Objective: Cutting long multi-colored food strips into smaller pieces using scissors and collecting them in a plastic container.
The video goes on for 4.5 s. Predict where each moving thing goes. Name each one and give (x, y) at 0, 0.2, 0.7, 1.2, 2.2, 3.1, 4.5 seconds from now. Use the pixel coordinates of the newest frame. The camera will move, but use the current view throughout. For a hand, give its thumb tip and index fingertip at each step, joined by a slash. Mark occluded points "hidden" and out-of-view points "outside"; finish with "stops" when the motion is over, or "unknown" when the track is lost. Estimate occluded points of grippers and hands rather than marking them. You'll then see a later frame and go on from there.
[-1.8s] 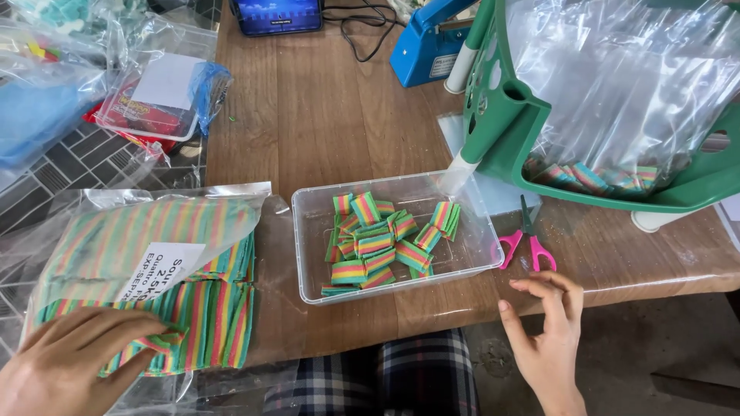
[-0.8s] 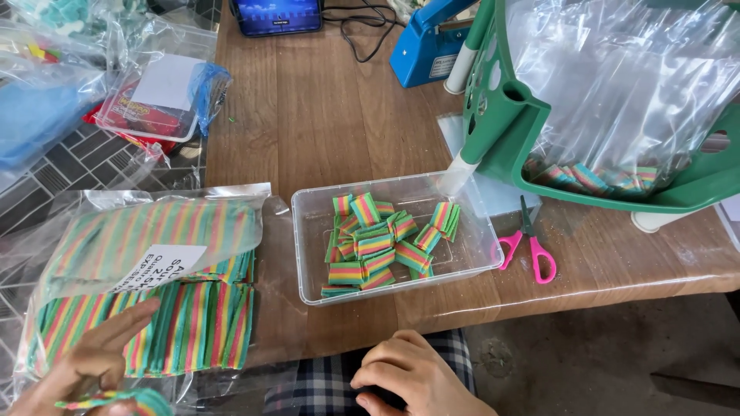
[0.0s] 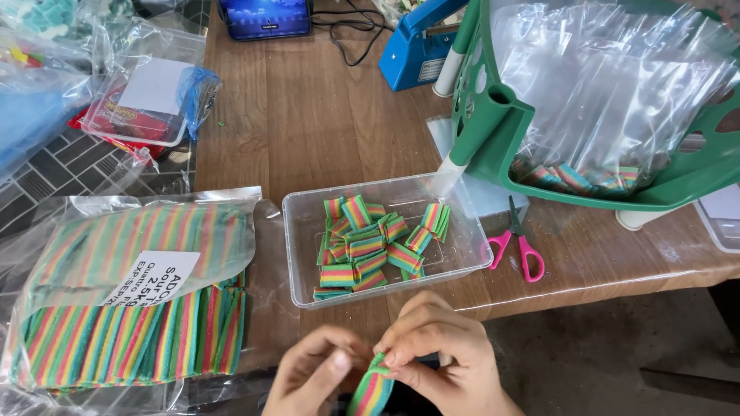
rainbow candy strips: (372, 388) (377, 380) (385, 363) (387, 360) (418, 354) (420, 341) (396, 335)
left hand: (347, 354)/(364, 355) (375, 371)/(376, 368) (381, 364)/(378, 352) (379, 357)/(380, 352) (375, 363)/(385, 342) (383, 360)/(375, 335) (394, 387)/(382, 354)
right hand: (383, 366)/(390, 362) (395, 366)/(397, 363) (398, 352)/(399, 351) (392, 345)/(399, 347) (454, 355)/(447, 344) (456, 343)/(464, 330) (395, 365)/(391, 352)

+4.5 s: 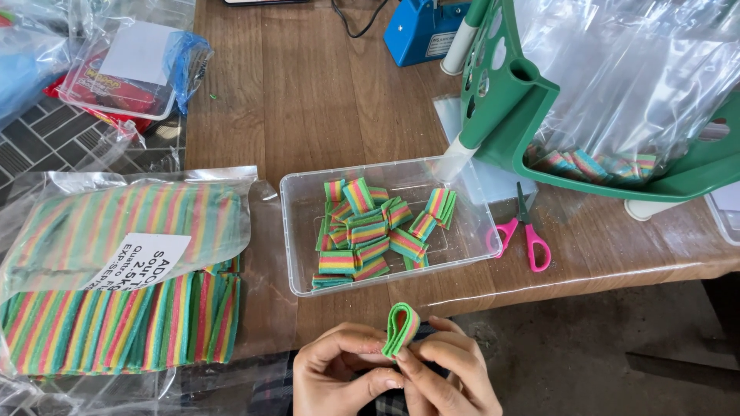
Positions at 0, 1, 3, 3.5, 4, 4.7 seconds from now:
pink-handled scissors: (523, 225) (522, 225) hidden hidden (455, 364) (528, 249)
rainbow candy strips: (400, 329) (380, 303) (404, 322) (388, 334) (401, 352) (350, 268)
left hand: (398, 383)/(385, 348) (354, 307)/(360, 309) (389, 334)/(400, 303) (375, 335)/(401, 323) (390, 348)/(425, 320) (277, 300)/(268, 274)
right hand: (399, 361)/(396, 347) (503, 253)/(545, 241) unknown

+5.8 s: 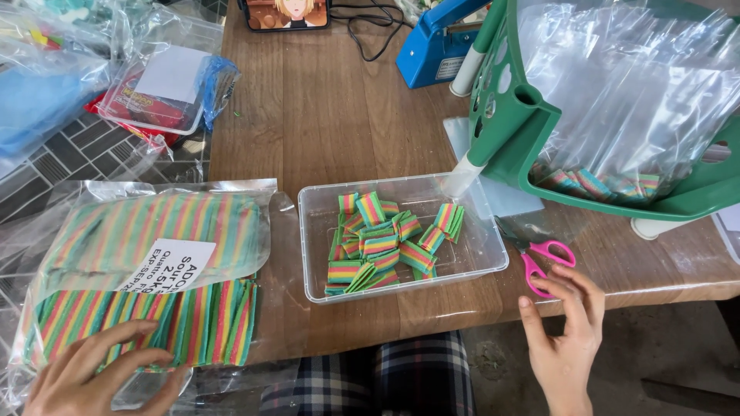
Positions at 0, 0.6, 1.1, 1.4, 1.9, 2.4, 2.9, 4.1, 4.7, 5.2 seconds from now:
rainbow candy strips: hidden (150, 329) (197, 289) (227, 264) (241, 292) (94, 290) (252, 302) (370, 348) (396, 332) (393, 331)
left hand: (169, 364)/(167, 353) (133, 329)/(144, 323) unknown
right hand: (526, 296)/(534, 280) (522, 302)/(528, 287) (491, 308)/(494, 293) (387, 342)/(382, 328) (295, 302)/(282, 300) (304, 331)/(289, 341) (277, 318)/(269, 294) (374, 347)/(390, 339) (404, 333)/(412, 321) (400, 334)/(407, 334)

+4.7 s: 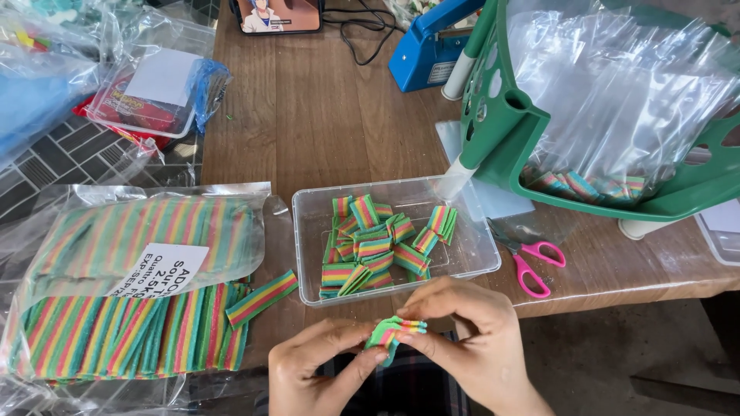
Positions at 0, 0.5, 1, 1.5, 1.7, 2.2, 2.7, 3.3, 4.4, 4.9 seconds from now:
pink-handled scissors: (518, 250) (518, 250) (518, 250) (518, 250) (518, 250) (518, 250) (518, 250) (518, 250) (535, 254) (437, 367)
rainbow candy strips: (391, 334) (388, 334) (398, 330) (403, 367) (404, 368) (409, 378) (409, 394) (416, 391) (335, 252) (395, 299)
left hand: (384, 351)/(379, 328) (377, 336)/(367, 323) (393, 361)/(379, 336) (386, 392)/(373, 381) (386, 398)/(373, 387) (384, 402)/(375, 388) (378, 413)/(369, 398) (393, 404)/(379, 392) (313, 265)/(323, 232) (369, 301)/(384, 264)
right hand: (399, 335)/(406, 323) (395, 336)/(402, 336) (396, 338)/(409, 335) (421, 373)/(436, 330) (417, 371)/(422, 342) (419, 382)/(431, 356) (417, 397)/(432, 374) (428, 395)/(434, 373) (546, 278)/(562, 262) (391, 403)/(381, 403)

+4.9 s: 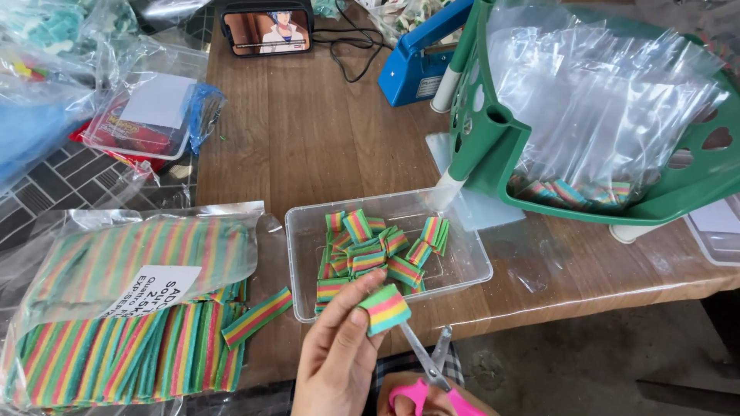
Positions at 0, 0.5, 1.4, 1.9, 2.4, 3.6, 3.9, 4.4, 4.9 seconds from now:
pink-handled scissors: (435, 377) (441, 369) (513, 256) stops
rainbow candy strips: (384, 310) (402, 336) (374, 282) stops
rainbow candy strips: (257, 317) (257, 317) (253, 314) (258, 313) (235, 328) (362, 354) (364, 354) (378, 359) (391, 344)
left hand: (357, 313)/(371, 276) (377, 342)/(402, 308) (223, 334)/(225, 318) (243, 397)/(239, 325) (212, 358)/(218, 352) (346, 349)/(350, 338) (347, 348)/(353, 338) (372, 361)/(351, 324) (390, 361)/(387, 350)
right hand: (391, 415)/(381, 415) (481, 407)/outside (520, 280)/(549, 262) (382, 376)/(372, 367) (262, 327)/(247, 315) (366, 346)/(386, 343) (365, 343)/(386, 340) (374, 344)/(376, 330) (397, 330)/(403, 319)

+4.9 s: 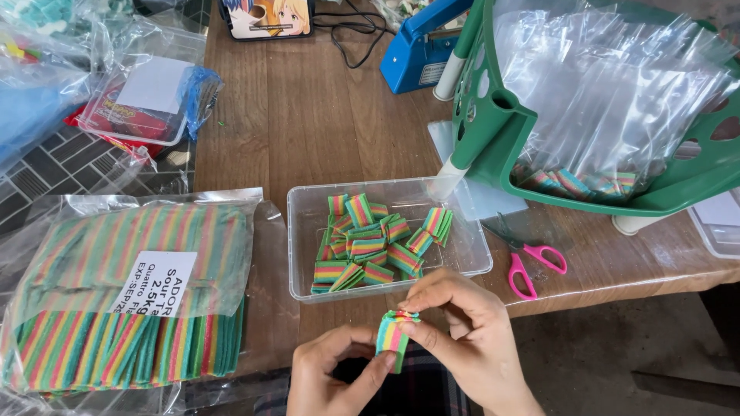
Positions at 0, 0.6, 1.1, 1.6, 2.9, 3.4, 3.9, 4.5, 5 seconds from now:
pink-handled scissors: (519, 251) (519, 251) (519, 251) (519, 251) (492, 363) (473, 366) (449, 371) (520, 258) (516, 249)
rainbow candy strips: (394, 337) (392, 358) (396, 333) (401, 350) (367, 304) (405, 344) (396, 340) (373, 269) (373, 269)
left hand: (392, 354)/(389, 343) (383, 343)/(374, 337) (393, 369)/(379, 321) (402, 384)/(387, 346) (349, 314)/(357, 284) (392, 350)/(396, 320) (383, 337)/(401, 321) (200, 350)/(189, 318) (187, 385)/(188, 341)
right hand: (400, 323)/(407, 312) (401, 370)/(406, 366) (399, 348)/(401, 343) (388, 366)/(398, 357) (467, 385)/(456, 377) unknown

